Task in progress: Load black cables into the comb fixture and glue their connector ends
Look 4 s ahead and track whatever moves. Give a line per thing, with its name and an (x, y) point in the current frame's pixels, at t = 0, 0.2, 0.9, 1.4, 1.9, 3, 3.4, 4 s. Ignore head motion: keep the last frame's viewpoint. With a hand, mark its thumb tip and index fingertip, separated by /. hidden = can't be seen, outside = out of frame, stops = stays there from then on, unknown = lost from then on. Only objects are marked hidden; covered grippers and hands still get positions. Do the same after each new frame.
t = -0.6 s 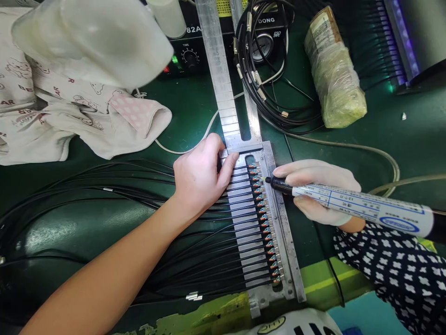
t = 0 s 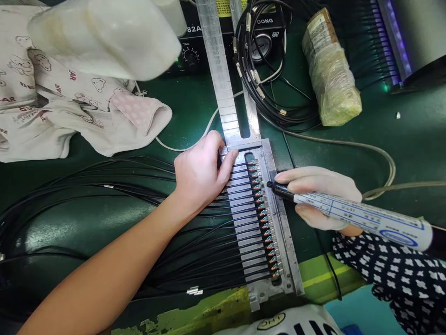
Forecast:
white and black marker-style glue pen: (354, 213) (350, 210) (354, 211) (351, 208) (355, 224) (355, 219) (354, 219) (359, 239)
right hand: (290, 211)/(288, 192) (288, 207)/(287, 189) (291, 209)/(289, 189) (288, 207)/(288, 187) (292, 218)/(290, 200) (293, 214)/(291, 198) (292, 215)/(290, 196) (294, 233)/(294, 215)

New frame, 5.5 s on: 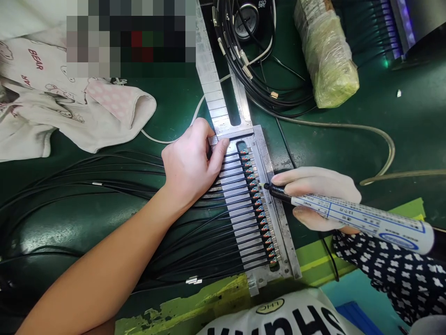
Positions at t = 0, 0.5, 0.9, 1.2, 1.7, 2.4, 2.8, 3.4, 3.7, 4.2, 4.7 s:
white and black marker-style glue pen: (353, 215) (361, 224) (356, 229) (355, 225) (360, 229) (356, 225) (364, 244) (362, 241) (362, 239) (359, 236) (367, 256)
right hand: (285, 214)/(284, 192) (291, 221)/(291, 199) (289, 224)/(287, 207) (287, 221)/(287, 204) (290, 221)/(288, 208) (287, 222)/(287, 203) (294, 235)/(292, 219) (292, 234)/(291, 218) (293, 232)/(290, 217) (290, 228)/(289, 213) (297, 241)/(294, 229)

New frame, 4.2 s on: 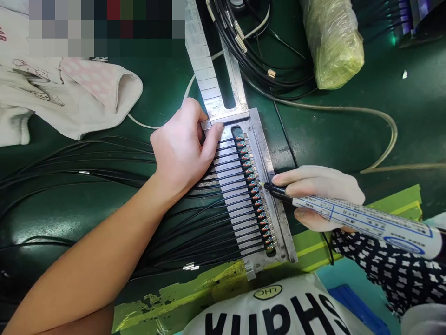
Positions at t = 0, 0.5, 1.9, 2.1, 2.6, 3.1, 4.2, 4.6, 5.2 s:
white and black marker-style glue pen: (358, 218) (365, 238) (359, 230) (358, 229) (370, 250) (364, 246) stops
right hand: (286, 213)/(285, 197) (293, 226)/(290, 214) (290, 222)/(287, 209) (289, 222)/(287, 208) (300, 234)/(293, 224) (295, 232)/(291, 220) stops

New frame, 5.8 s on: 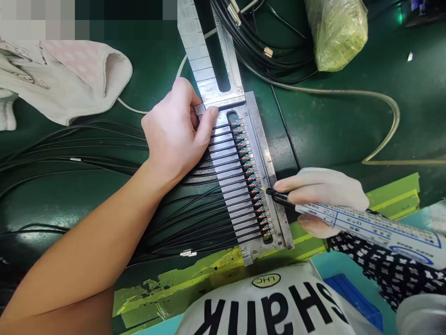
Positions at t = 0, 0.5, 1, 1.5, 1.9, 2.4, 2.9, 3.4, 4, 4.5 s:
white and black marker-style glue pen: (361, 226) (365, 230) (361, 239) (362, 239) (365, 241) (364, 240) (361, 234) (363, 238) (363, 250) (368, 251)
right hand: (292, 217)/(288, 206) (296, 226)/(291, 210) (292, 224)/(289, 212) (294, 228)/(289, 216) (293, 230)/(290, 218) (294, 226)/(290, 216) (292, 223)/(288, 214) (295, 227)/(291, 216) (294, 234)/(291, 223) (295, 238)/(294, 225)

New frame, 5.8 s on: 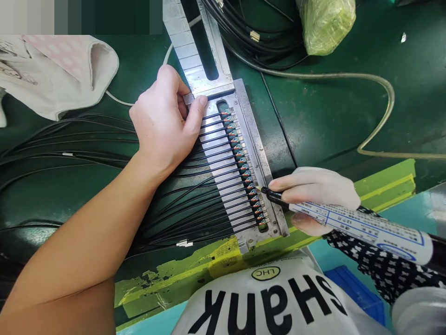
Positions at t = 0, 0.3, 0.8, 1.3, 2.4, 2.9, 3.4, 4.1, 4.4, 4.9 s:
white and black marker-style glue pen: (351, 222) (351, 221) (355, 225) (363, 241) (356, 235) (352, 232) (364, 254) (362, 251) stops
right hand: (284, 219)/(282, 205) (283, 218)/(280, 203) (289, 220)/(284, 207) (299, 231)/(289, 215) (290, 229)/(287, 214) (286, 224)/(284, 213) (302, 244)/(291, 225) (299, 241)/(291, 226) stops

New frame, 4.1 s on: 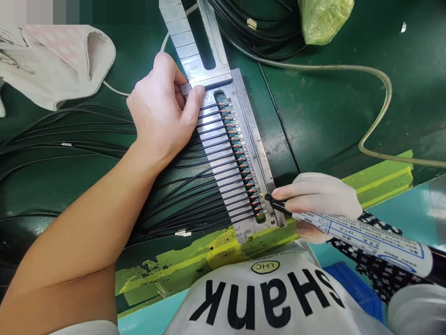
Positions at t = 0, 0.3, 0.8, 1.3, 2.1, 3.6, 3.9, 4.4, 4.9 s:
white and black marker-style glue pen: (353, 233) (353, 232) (352, 230) (349, 226) (350, 224) (352, 242) (356, 244) stops
right hand: (293, 227)/(286, 212) (294, 224)/(286, 212) (295, 223)/(284, 212) (295, 219)/(284, 206) (296, 220)/(285, 206) (293, 234)/(286, 219) stops

